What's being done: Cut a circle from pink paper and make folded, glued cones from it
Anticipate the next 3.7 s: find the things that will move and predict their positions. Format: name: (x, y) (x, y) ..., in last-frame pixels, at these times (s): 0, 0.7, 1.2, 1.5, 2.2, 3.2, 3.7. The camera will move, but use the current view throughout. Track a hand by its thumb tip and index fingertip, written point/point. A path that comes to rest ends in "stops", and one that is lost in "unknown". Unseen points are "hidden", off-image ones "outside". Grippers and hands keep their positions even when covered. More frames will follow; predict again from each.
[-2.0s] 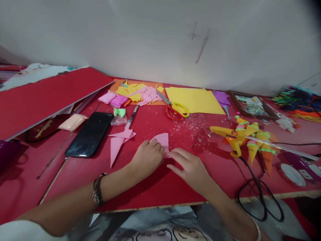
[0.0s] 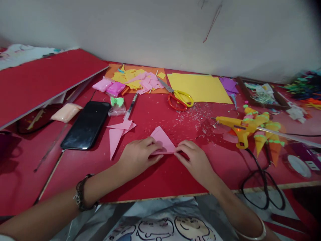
left hand: (160, 154)/(162, 148) (158, 148)/(151, 150) (157, 148)/(151, 151) (159, 148)/(151, 150) (157, 147)/(150, 151) (152, 150)/(168, 151) (134, 156)/(154, 154)
right hand: (176, 153)/(174, 154) (174, 150)/(176, 153) (179, 151)/(178, 152) (186, 150)/(180, 147) (171, 148)/(174, 151) (172, 148)/(173, 150) (176, 149)/(176, 150)

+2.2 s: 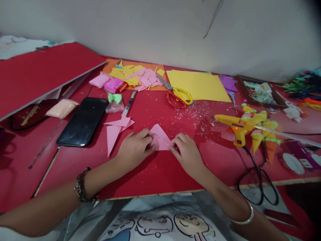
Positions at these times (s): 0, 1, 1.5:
left hand: (155, 144)/(148, 148) (150, 148)/(166, 148) (132, 153)/(152, 151)

